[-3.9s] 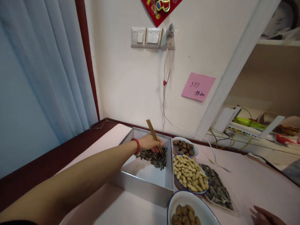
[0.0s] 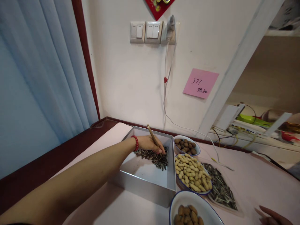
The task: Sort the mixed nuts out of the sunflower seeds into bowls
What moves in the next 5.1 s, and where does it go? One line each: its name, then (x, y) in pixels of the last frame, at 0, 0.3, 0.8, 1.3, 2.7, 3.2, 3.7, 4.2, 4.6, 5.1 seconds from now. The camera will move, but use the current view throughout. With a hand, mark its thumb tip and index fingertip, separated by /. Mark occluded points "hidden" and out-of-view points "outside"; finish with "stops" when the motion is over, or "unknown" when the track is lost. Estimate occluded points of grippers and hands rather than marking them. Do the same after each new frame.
pair of wooden chopsticks: (155, 140) (156, 141) (154, 138) (148, 128) (147, 125) (151, 135) (150, 136) (143, 128) (156, 119) (210, 142)
left hand: (161, 153)/(165, 155) (162, 154)/(166, 155) (164, 149)/(163, 150) (156, 133)/(156, 134) (160, 133)/(160, 134) (158, 146)/(161, 146) (157, 148)/(160, 147) (152, 134)/(153, 135) (167, 125)/(171, 127) (231, 159)/(231, 161)

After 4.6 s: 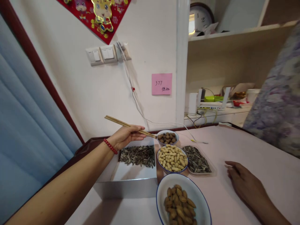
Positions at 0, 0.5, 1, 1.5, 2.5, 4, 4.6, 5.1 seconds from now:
pair of wooden chopsticks: (131, 127) (177, 130) (136, 124) (122, 137) (134, 140) (133, 139) (129, 139) (147, 118)
left hand: (142, 129)/(145, 129) (193, 138)/(193, 139) (151, 127)/(153, 127) (136, 140)/(135, 141) (144, 145)/(145, 146) (143, 144)/(144, 145) (138, 141)/(139, 142) (158, 121)/(160, 121)

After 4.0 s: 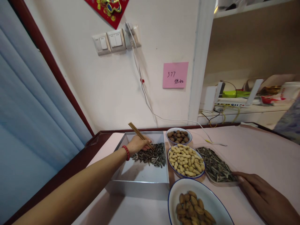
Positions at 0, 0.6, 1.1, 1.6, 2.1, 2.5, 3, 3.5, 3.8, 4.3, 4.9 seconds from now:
pair of wooden chopsticks: (141, 136) (137, 135) (157, 114) (175, 120) (138, 135) (141, 139) (141, 140) (141, 139) (138, 138) (130, 128) (190, 127)
left hand: (152, 141)/(152, 142) (146, 138)/(147, 139) (170, 117)/(173, 118) (192, 125)/(194, 127) (150, 141)/(150, 141) (152, 147)/(154, 146) (151, 146)/(153, 146) (151, 145)/(151, 147) (148, 142)/(148, 144) (141, 131)/(144, 132) (212, 137)/(212, 139)
right hand: (238, 180)/(233, 175) (238, 179)/(232, 174) (238, 174)/(229, 171) (239, 174)/(229, 170) (238, 178)/(232, 174) (239, 179)/(233, 174) (239, 178)/(233, 174) (239, 178)/(233, 175) (238, 178)/(233, 174) (238, 177)/(231, 172) (239, 173)/(228, 168)

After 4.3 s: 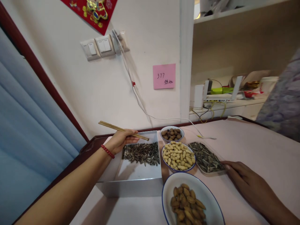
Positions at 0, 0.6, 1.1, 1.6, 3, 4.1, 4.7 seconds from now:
pair of wooden chopsticks: (124, 131) (179, 124) (132, 122) (137, 141) (139, 142) (135, 142) (136, 142)
left hand: (135, 133)/(137, 133) (199, 132)/(199, 134) (148, 123)/(150, 124) (148, 147)/(149, 147) (149, 147)/(148, 149) stops

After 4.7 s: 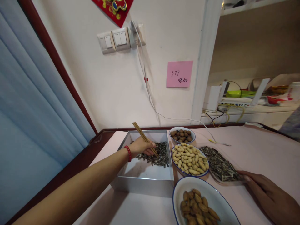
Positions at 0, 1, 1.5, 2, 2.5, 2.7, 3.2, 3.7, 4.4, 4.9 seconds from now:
pair of wooden chopsticks: (146, 139) (185, 120) (154, 113) (140, 135) (142, 137) (142, 138) (141, 139) stops
left hand: (158, 145)/(156, 147) (201, 125)/(203, 128) (172, 118)/(174, 119) (152, 142)/(151, 145) (154, 145)/(152, 145) (154, 146)/(153, 146) (153, 148)/(153, 147) (153, 146)/(152, 147) (153, 146)/(152, 147) (153, 150)/(154, 151)
right hand: (244, 177)/(237, 174) (244, 173)/(234, 169) (244, 174)/(234, 169) (243, 177)/(236, 173) stops

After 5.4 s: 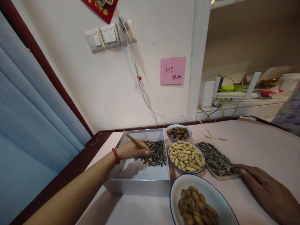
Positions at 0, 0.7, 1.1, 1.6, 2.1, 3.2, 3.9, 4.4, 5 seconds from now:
pair of wooden chopsticks: (138, 144) (139, 140) (133, 137) (151, 113) (176, 117) (131, 138) (133, 138) (133, 139) (129, 136)
left hand: (150, 153)/(151, 154) (150, 146)/(148, 148) (143, 139)/(144, 142) (163, 116)/(168, 117) (196, 122)/(198, 124) (145, 143)/(144, 144) (145, 143)/(143, 145) (145, 144)/(143, 146) (138, 138)/(140, 140)
right hand: (241, 171)/(234, 167) (241, 171)/(233, 167) (240, 170)/(233, 166) (240, 167)/(229, 162) (241, 166)/(230, 161) (241, 170)/(234, 167) stops

